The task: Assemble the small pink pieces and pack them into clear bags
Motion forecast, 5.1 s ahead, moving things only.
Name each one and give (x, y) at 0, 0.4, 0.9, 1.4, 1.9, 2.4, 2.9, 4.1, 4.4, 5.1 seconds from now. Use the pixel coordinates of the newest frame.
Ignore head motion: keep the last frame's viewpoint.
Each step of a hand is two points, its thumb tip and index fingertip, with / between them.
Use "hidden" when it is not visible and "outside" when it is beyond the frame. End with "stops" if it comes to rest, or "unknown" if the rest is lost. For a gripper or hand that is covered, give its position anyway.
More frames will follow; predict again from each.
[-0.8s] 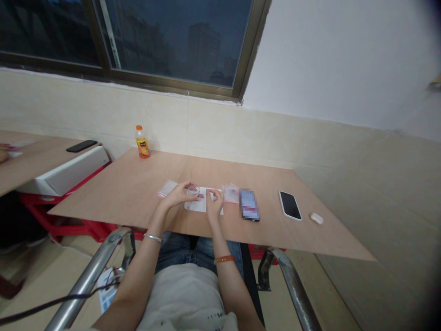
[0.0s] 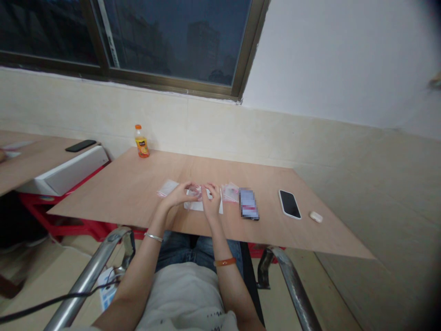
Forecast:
right hand: (204, 188)/(202, 187) (206, 197)/(206, 193) (204, 198)/(202, 197) (203, 198)/(202, 199) (204, 197)/(203, 197) (204, 197)/(203, 197) (204, 196)/(204, 197) (205, 188)/(202, 187) (205, 194)/(203, 192) (193, 201)/(193, 197)

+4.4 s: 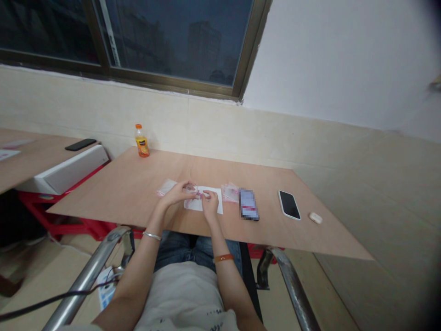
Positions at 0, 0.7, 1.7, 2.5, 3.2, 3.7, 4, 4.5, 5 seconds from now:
left hand: (197, 197)/(196, 189) (195, 195)/(193, 188) (195, 194)/(193, 187) (193, 191)/(196, 195) (193, 183)/(197, 192) (199, 190)/(203, 194) (199, 189)/(200, 191) (195, 183)/(196, 184) (197, 182)/(197, 183)
right hand: (205, 194)/(203, 192) (193, 201)/(192, 196) (201, 202)/(198, 198) (206, 188)/(205, 187) (196, 190)/(195, 187) (205, 188)/(203, 188) (207, 188)/(209, 182) (208, 186)/(206, 186) (211, 186)/(208, 187)

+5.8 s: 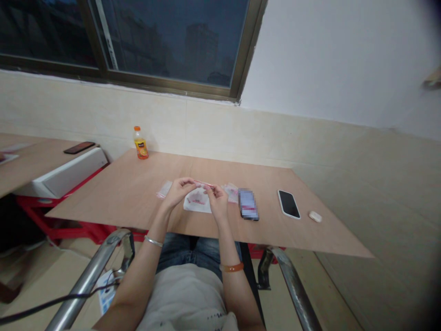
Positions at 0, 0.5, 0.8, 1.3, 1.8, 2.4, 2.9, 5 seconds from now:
small clear zip bag: (199, 194) (199, 194) (199, 194) (199, 194) (199, 194) (201, 194) (203, 195) (231, 192)
left hand: (200, 185)/(200, 186) (201, 187)/(201, 186) (203, 186)/(202, 186) (201, 187)/(200, 187) (202, 187)/(200, 187) (202, 185)/(199, 187) (201, 186)/(198, 189) (224, 204)/(230, 202)
right hand: (207, 187)/(204, 187) (204, 188)/(203, 187) (206, 188)/(204, 187) (204, 189)/(204, 188) (205, 188)/(204, 192) (209, 187)/(206, 186) (213, 189)/(209, 186) (227, 203)/(225, 204)

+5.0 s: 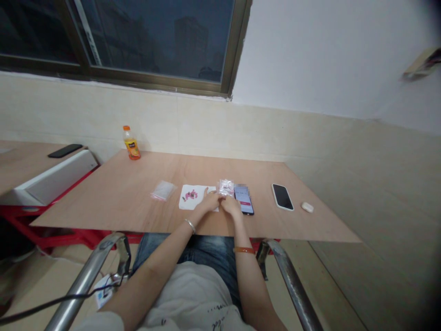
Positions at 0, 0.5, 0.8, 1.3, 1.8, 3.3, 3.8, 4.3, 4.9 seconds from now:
small clear zip bag: hidden hidden hidden (161, 188) (168, 188) (191, 191) (190, 190) (193, 191) (194, 193)
left hand: (220, 201)/(226, 198) (163, 191)/(156, 190) (159, 197)/(150, 194) (152, 189)/(146, 186) (163, 179)/(164, 187) (195, 186)/(194, 192) (193, 186)/(194, 192) (194, 188)/(194, 195) (196, 186)/(197, 193)
right hand: (223, 200)/(221, 201) (227, 195)/(223, 198) (225, 192)/(221, 192) (207, 191)/(202, 187) (201, 190)/(197, 188) (194, 188)/(189, 189) (193, 188)/(191, 187) (196, 188)/(193, 193) (196, 189)/(193, 194)

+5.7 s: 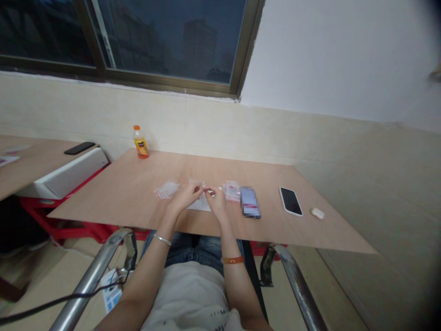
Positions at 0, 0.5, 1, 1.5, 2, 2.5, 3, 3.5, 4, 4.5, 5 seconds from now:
small clear zip bag: (203, 191) (201, 191) (200, 193) (194, 190) (189, 189) (190, 190) (191, 192) stops
left hand: (204, 190)/(204, 195) (207, 196)/(206, 190) (204, 201)/(207, 189) (202, 196)/(196, 189) (196, 187)/(193, 185) (196, 193)/(194, 182) (197, 195)/(195, 183) (198, 193)/(196, 181) (198, 192)/(197, 180) (199, 194)/(198, 185) (200, 196)/(202, 189)
right hand: (206, 192)/(202, 190) (203, 196)/(200, 191) (198, 195)/(195, 193) (206, 184)/(205, 182) (199, 198)/(201, 197) (198, 199)/(199, 198) (205, 188)/(204, 187) (207, 184)/(205, 183) (200, 197)/(202, 196) (206, 188)/(206, 189) (201, 185)/(200, 184)

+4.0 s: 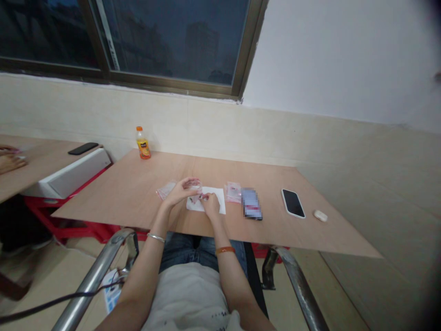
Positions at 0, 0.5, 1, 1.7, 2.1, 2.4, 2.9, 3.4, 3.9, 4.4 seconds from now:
left hand: (200, 193)/(199, 181) (200, 195)/(200, 186) (202, 197)/(204, 190) (199, 195)/(199, 183) (199, 195)/(200, 185) (201, 196)/(202, 188) (201, 196)/(203, 188) (201, 196)/(203, 187) (198, 195)/(199, 184) (197, 195)/(198, 183)
right hand: (202, 198)/(203, 197) (208, 189)/(207, 190) (202, 186)/(202, 184) (204, 195)/(204, 195) (205, 196)/(203, 197) (210, 188)/(208, 188) (202, 187)/(200, 185) (202, 187)/(200, 185) (201, 195)/(200, 195) (194, 202)/(192, 200)

